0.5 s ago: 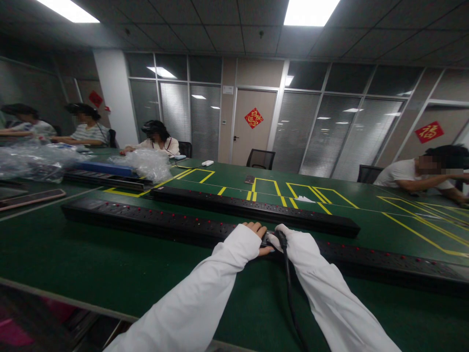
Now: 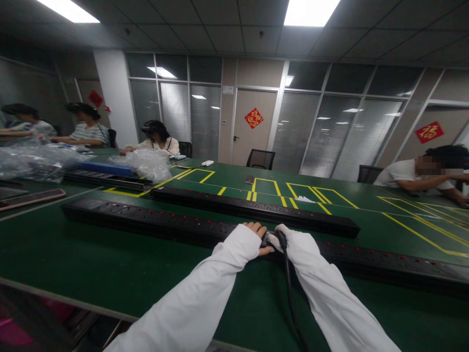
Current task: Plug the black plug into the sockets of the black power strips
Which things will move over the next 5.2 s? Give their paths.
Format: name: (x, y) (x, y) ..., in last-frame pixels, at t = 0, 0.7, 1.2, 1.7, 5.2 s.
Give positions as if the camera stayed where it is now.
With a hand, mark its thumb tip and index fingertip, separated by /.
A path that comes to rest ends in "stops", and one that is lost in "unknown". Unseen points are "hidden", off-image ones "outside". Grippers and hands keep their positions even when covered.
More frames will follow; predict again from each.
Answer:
black plug with cable: (281, 238) (281, 237) (284, 236) (305, 233) (293, 229)
right hand: (273, 235)/(280, 232) (274, 234)/(280, 231) (283, 225)/(286, 222) (294, 229)/(296, 226) (300, 241)/(300, 217)

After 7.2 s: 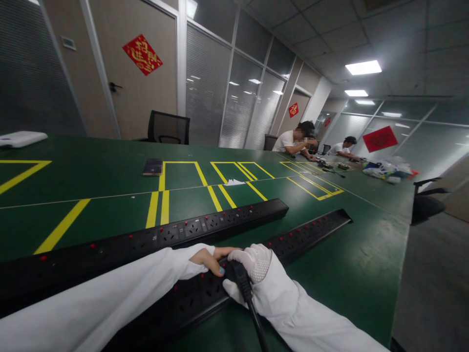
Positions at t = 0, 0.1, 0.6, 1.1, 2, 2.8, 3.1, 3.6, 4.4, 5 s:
left hand: (221, 279)/(248, 255) (219, 275)/(246, 257) (220, 269)/(243, 256) (223, 266)/(242, 259) stops
right hand: (226, 283)/(231, 259) (227, 283)/(231, 257) (226, 283)/(229, 258) (226, 282)/(229, 258) (227, 279)/(229, 257) (227, 280)/(230, 258) (228, 281)/(229, 259) (224, 278)/(228, 260) (226, 275)/(225, 263) (226, 260)/(219, 258)

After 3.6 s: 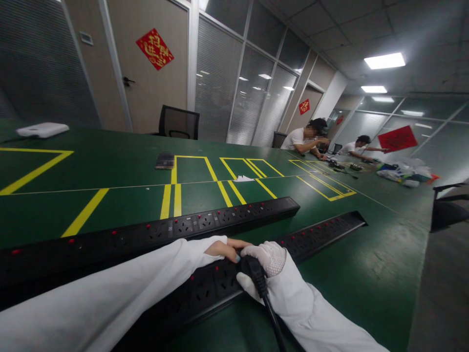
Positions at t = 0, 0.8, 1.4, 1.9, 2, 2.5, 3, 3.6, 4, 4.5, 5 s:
black plug with cable: (251, 267) (251, 267) (251, 267) (251, 267) (251, 267) (251, 267) (302, 248) (273, 253) (266, 257) stops
left hand: (237, 264)/(260, 253) (238, 264)/(261, 250) (238, 263)/(261, 251) (238, 263)/(260, 250) (238, 264)/(260, 251) (236, 263)/(258, 254) (237, 264)/(256, 249) (237, 264)/(255, 247) (237, 264)/(256, 248) (237, 264)/(260, 247) (249, 260)/(266, 243)
right hand: (240, 272)/(243, 255) (241, 270)/(240, 257) (239, 255)/(233, 252) (243, 260)/(236, 257) (243, 262)/(238, 255) (241, 276)/(241, 250) (285, 250)/(285, 227) (267, 252)/(260, 242) (261, 258)/(258, 247) (259, 260)/(257, 248) (261, 262)/(258, 247)

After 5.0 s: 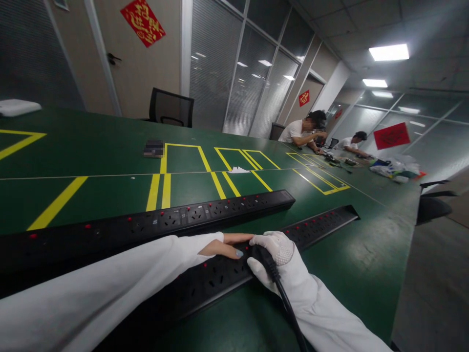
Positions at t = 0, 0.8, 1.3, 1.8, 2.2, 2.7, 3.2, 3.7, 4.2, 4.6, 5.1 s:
left hand: (241, 256)/(259, 238) (246, 255)/(274, 241) (246, 251)/(271, 239) (261, 242)/(268, 241) (257, 246)/(264, 242) (252, 242)/(257, 244) (254, 236)/(251, 241) (253, 235)/(245, 240) (254, 236)/(252, 238) (255, 235)/(246, 241) (253, 239)/(247, 243)
right hand: (253, 258)/(251, 242) (250, 260)/(250, 245) (251, 252)/(246, 240) (240, 240)/(225, 229) (245, 246)/(233, 234) (252, 257)/(251, 238) (257, 259)/(251, 238) (253, 260)/(250, 235) (254, 259)/(251, 234) (255, 253)/(247, 238) (257, 259)/(250, 237)

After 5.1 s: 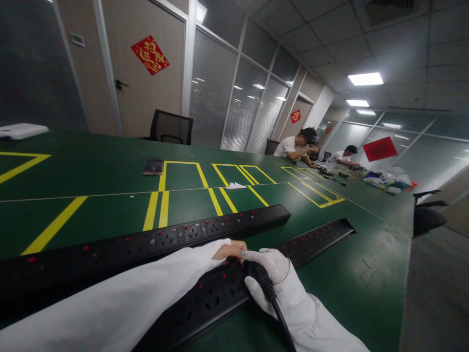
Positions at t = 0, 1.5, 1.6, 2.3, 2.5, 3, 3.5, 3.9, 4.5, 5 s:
left hand: (248, 256)/(242, 260) (249, 266)/(241, 261) (249, 267)/(241, 260) (240, 265)/(239, 259) stops

